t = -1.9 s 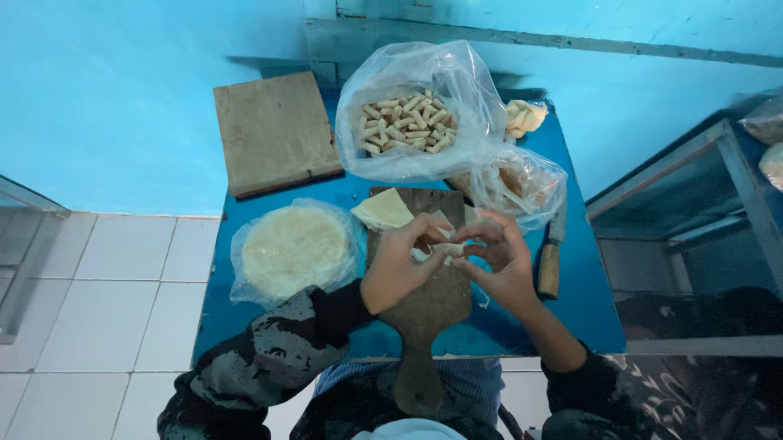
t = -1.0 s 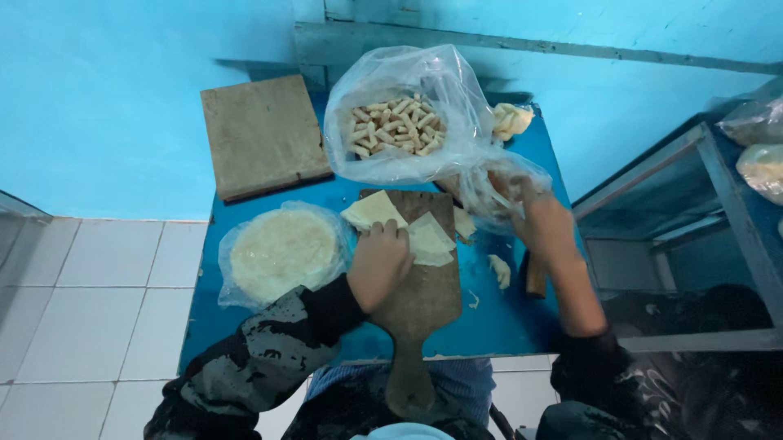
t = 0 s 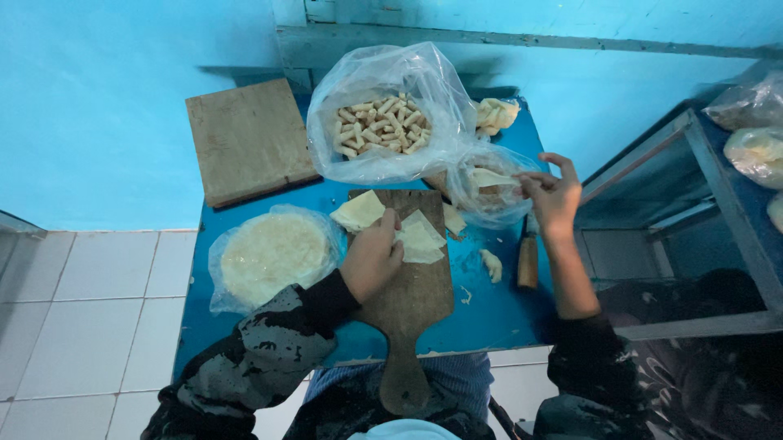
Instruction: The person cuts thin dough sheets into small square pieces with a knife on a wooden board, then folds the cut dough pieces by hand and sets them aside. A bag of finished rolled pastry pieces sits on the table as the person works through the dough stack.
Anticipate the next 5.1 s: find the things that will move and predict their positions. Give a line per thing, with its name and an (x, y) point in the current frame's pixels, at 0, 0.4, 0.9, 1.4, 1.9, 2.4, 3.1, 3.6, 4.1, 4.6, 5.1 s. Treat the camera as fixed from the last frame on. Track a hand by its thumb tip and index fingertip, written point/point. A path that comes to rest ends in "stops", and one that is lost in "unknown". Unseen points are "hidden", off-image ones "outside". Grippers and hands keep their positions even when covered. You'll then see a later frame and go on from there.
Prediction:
white plastic spoon: (495, 178) (503, 193) (423, 234) (464, 213) (473, 181) stops
thin dough wrapper: (421, 246) (421, 246) (419, 242) (418, 238) (420, 236) (414, 234) (409, 228) stops
left hand: (401, 243)/(396, 225) (401, 234)/(394, 219) (400, 231)/(391, 214) (399, 226)/(399, 214) (404, 241)/(403, 234) (399, 238)/(399, 233) (397, 241)/(396, 237) (397, 240)/(397, 235) (398, 233)/(399, 228) stops
right hand: (524, 176)/(541, 157) (538, 195)/(557, 172) (452, 250)/(456, 241) (487, 228)/(497, 227) (464, 211)/(487, 182) (421, 238)/(430, 201) (415, 251)/(410, 219) (410, 243)/(415, 215) (419, 241)/(411, 218) (414, 233)/(414, 210) (412, 235)/(409, 211)

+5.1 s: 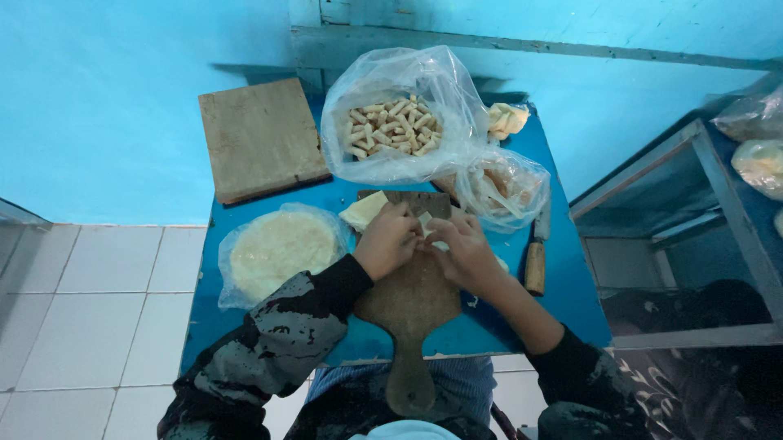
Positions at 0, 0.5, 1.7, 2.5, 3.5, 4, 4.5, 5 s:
white plastic spoon: (494, 193) (494, 193) (494, 193) hidden hidden (499, 181) (500, 186) (507, 183)
thin dough wrapper: (423, 237) (425, 232) (425, 220) (441, 157) hidden hidden hidden hidden
left hand: (414, 243)/(416, 238) (414, 246)/(419, 236) (418, 230)/(422, 208) (412, 218)/(410, 199) (408, 251)/(397, 242) (412, 251)/(400, 239) (405, 247)/(398, 240) (406, 247)/(405, 237)
right hand: (433, 250)/(432, 226) (429, 244)/(434, 217) (437, 226)/(434, 207) (453, 172)/(472, 145) (503, 202)/(500, 174) (497, 194)/(508, 160) (512, 178)/(511, 163) (528, 175)/(532, 162)

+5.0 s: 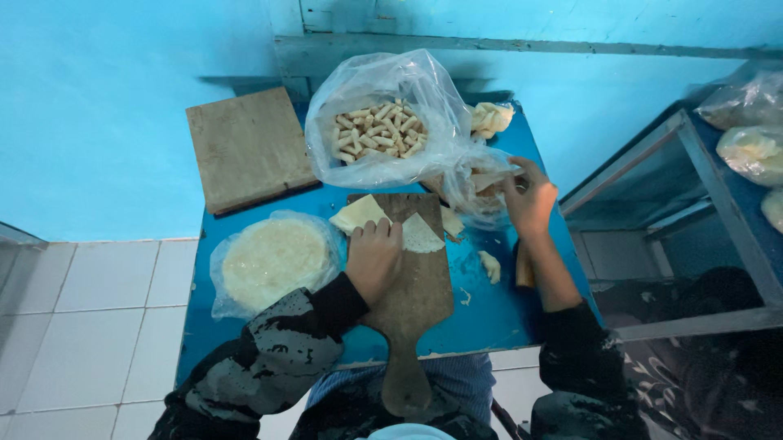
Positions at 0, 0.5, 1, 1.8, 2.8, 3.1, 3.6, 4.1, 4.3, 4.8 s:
white plastic spoon: (492, 178) (494, 180) (478, 199) (423, 229) (487, 212) (505, 207) stops
left hand: (394, 246)/(392, 236) (406, 234)/(401, 224) (399, 234)/(398, 218) (404, 234)/(402, 218) (409, 248)/(410, 242) (409, 249)/(410, 241) (408, 241)/(413, 220) (408, 243)/(410, 230) (408, 240)/(412, 222) (409, 245)/(405, 240)
right hand: (512, 169)/(514, 156) (513, 162)/(513, 154) (516, 185)/(516, 173) (445, 240)/(440, 231) (470, 221)/(475, 198) (443, 246)/(436, 226) (433, 230)/(443, 199) (425, 229)/(437, 199) (420, 229)/(432, 203) (429, 243)/(438, 209)

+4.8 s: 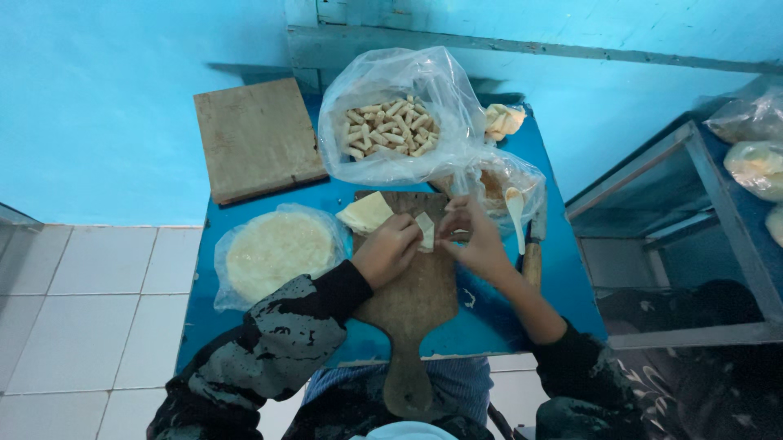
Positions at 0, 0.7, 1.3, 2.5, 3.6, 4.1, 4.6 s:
stack of cut dough pieces: (366, 213) (366, 213) (366, 213) (366, 213) (366, 213) (366, 213) (382, 222)
thin dough wrapper: (425, 232) (425, 229) (422, 227) (425, 226) (423, 217) (419, 210) (471, 212)
left hand: (419, 245)/(415, 239) (417, 251)/(416, 240) (413, 238)/(415, 234) (418, 228)/(420, 225) (411, 220)/(419, 209) (409, 221)/(412, 207) (392, 199)/(386, 198)
right hand: (438, 244)/(449, 210) (434, 241)/(440, 219) (431, 236)/(437, 212) (433, 236)/(434, 218) (436, 228)/(430, 207) (431, 221)/(422, 204) (471, 221)/(502, 225)

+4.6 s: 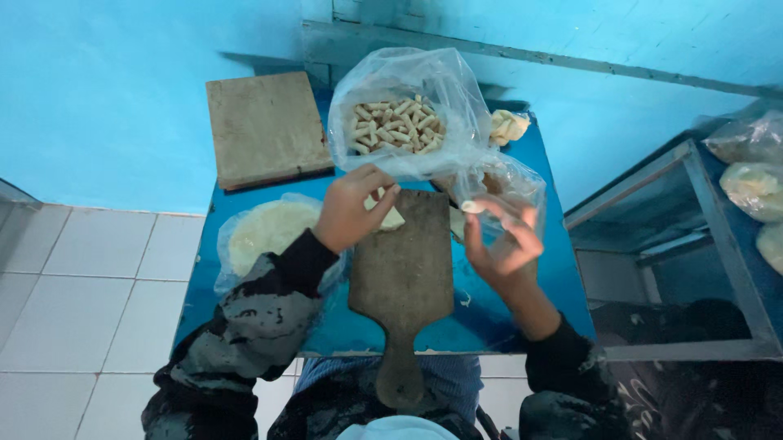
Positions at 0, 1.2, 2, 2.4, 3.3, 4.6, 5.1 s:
stack of cut dough pieces: (385, 213) (409, 209) (388, 194) (384, 193) (410, 202) (379, 186) (374, 180)
thin dough wrapper: hidden hidden (410, 234) (412, 230) (402, 215) stops
thin dough wrapper: hidden hidden hidden hidden hidden (447, 186) (376, 221)
left hand: (396, 191)/(390, 191) (406, 223)/(407, 214) (366, 175)/(369, 178) (364, 176)/(368, 178) (408, 214)/(409, 205) (365, 183)/(367, 164) (360, 178)/(362, 160)
right hand: (472, 217)/(502, 219) (417, 231)/(438, 203) (414, 231)/(420, 210) (430, 215)/(433, 190) (417, 225)/(441, 198) (484, 197)/(505, 187) (435, 219)/(438, 205)

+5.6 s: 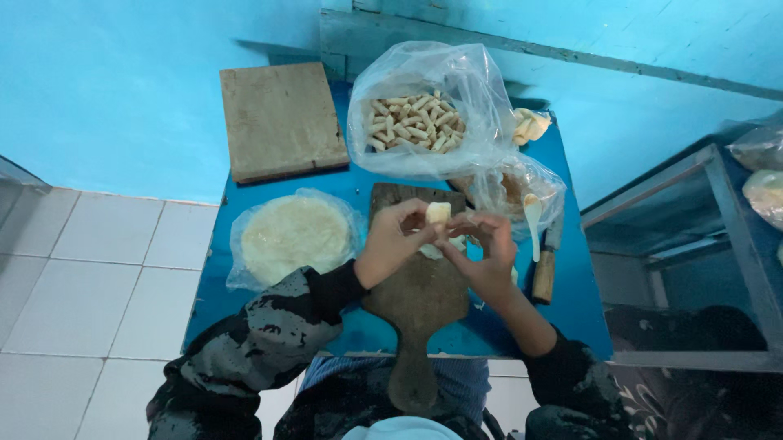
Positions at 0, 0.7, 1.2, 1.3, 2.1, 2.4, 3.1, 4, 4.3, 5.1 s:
stack of cut dough pieces: (437, 214) (428, 210) (396, 184) (397, 184) (407, 195) (437, 217) (434, 219) (397, 197) (437, 214) (424, 215)
thin dough wrapper: hidden (467, 215) (434, 248) (429, 252) (425, 256) (432, 259) stops
thin dough wrapper: hidden hidden hidden hidden hidden hidden (457, 227) (424, 272) stops
left hand: (436, 230)/(440, 218) (414, 196)/(416, 196) (373, 167)/(382, 170) (374, 170)/(382, 172) (395, 184)/(395, 186) (434, 229)/(435, 222) (433, 223)/(429, 207) (391, 191)/(391, 183) (436, 228)/(435, 214) (405, 201)/(409, 200)
right hand: (440, 242)/(472, 218) (487, 212)/(505, 194) (436, 257)/(438, 228) (431, 268)/(433, 231) (444, 265)/(446, 239) (441, 247)/(467, 221) (473, 222)/(494, 200) (441, 293)/(442, 274) (459, 254)/(487, 228) (518, 221)/(535, 205)

